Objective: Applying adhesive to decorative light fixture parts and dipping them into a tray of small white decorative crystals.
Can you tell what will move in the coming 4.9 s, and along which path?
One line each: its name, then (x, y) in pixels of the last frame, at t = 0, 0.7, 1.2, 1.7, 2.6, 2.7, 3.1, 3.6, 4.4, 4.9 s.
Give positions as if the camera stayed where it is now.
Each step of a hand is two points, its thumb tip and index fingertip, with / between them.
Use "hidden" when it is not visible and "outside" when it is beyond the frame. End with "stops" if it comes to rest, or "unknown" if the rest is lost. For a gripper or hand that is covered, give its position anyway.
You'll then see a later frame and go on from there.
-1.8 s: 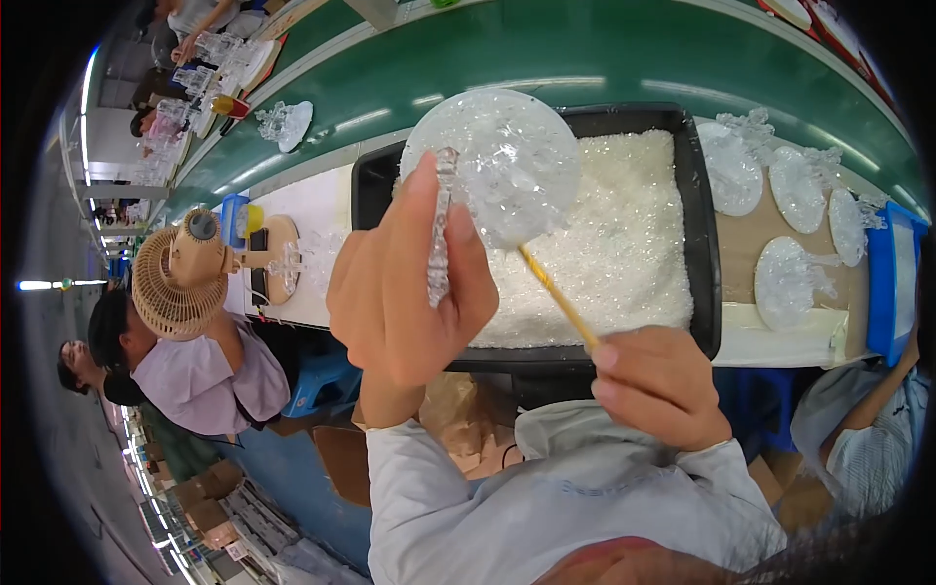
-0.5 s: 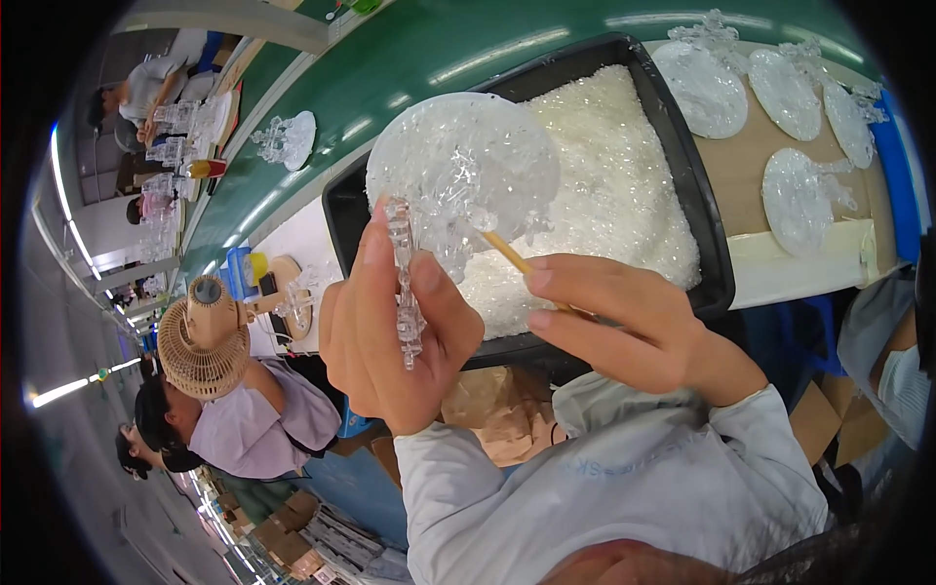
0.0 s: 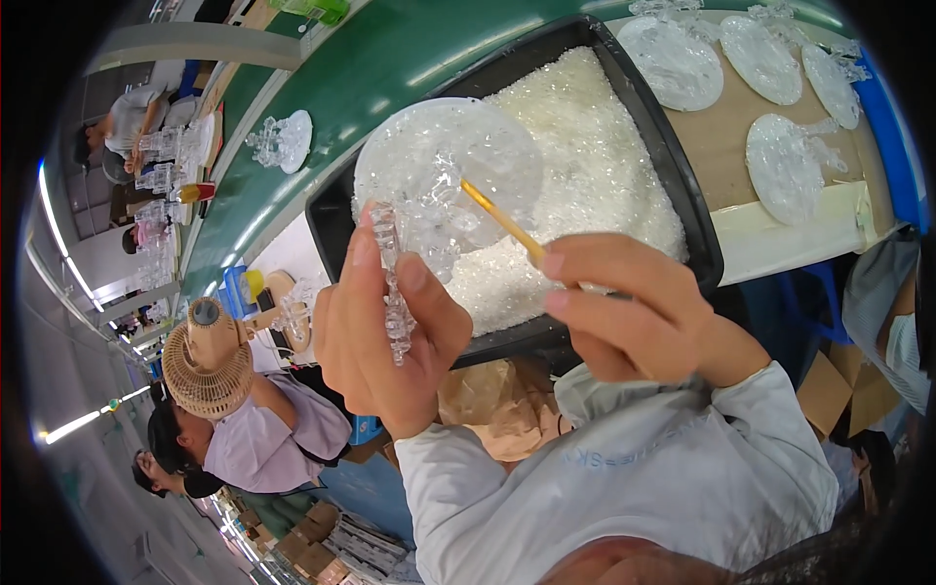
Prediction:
yellow-handled glue brush: (524, 238) (621, 257) (603, 244) (609, 287) (587, 283) (587, 286) (594, 268) (599, 269) (538, 291) (539, 299)
clear ornament with round white base: (443, 190) (440, 191) (444, 187) (434, 182) (445, 204) (437, 208) (444, 212) (449, 208) (433, 192) (437, 192)
left hand: (392, 251)/(350, 227) (375, 239)/(337, 224) (373, 231)/(335, 215) (401, 277)/(350, 275) (429, 338)/(395, 356) (430, 330)/(402, 359) (490, 325)/(504, 327) (505, 325)/(519, 324) (362, 199)/(332, 192) (349, 199)/(324, 185)
right hand: (574, 295)/(548, 295) (645, 313)/(640, 310) (630, 279)/(621, 270) (637, 337)/(645, 335) (609, 348)/(624, 335) (614, 351)/(628, 340) (627, 322)/(645, 333) (640, 319)/(651, 313) (575, 331)/(567, 327) (585, 328)/(571, 330)

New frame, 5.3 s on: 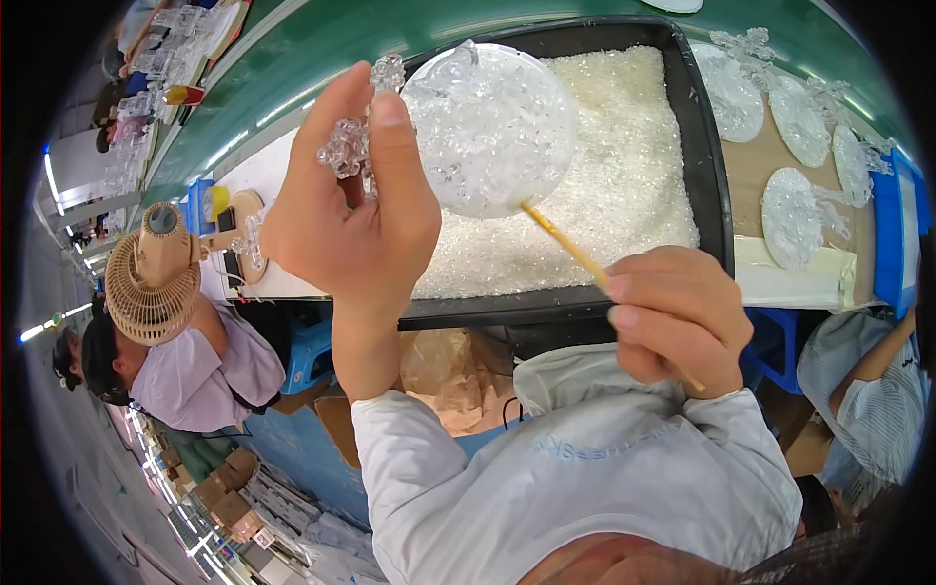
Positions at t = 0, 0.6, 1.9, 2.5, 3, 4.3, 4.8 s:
yellow-handled glue brush: (594, 271) (543, 279) (710, 410) (837, 438) (844, 423) hidden hidden
clear ornament with round white base: (483, 129) (485, 140) (449, 40) (857, 267) (859, 252) stops
clear ornament with round white base: (673, 6) (673, 6) (673, 6) (673, 6) (828, 56) (474, 155) (488, 134)
left hand: (382, 98)/(360, 76) (387, 87)/(367, 61) (453, 108)/(418, 52) (885, 249)/(881, 238) unknown
right hand: (618, 312)/(623, 310) (569, 338)/(570, 323) (705, 468)/(723, 464) (824, 490)/(836, 464) (842, 453)/(845, 440) (587, 84)/(568, 69) (610, 129)/(572, 111)

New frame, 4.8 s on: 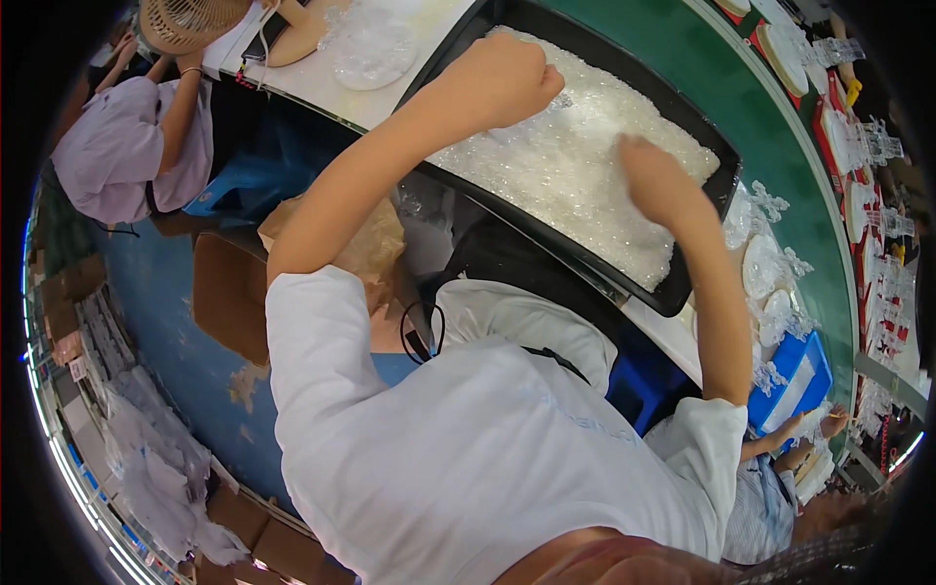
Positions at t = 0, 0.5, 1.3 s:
clear ornament with round white base: (553, 111) (555, 112) (517, 106)
left hand: (548, 69)/(515, 81) (549, 81)/(511, 62) (514, 65)/(523, 35)
right hand: (653, 177)/(634, 148) (614, 187)/(589, 151) (616, 196)/(582, 184)

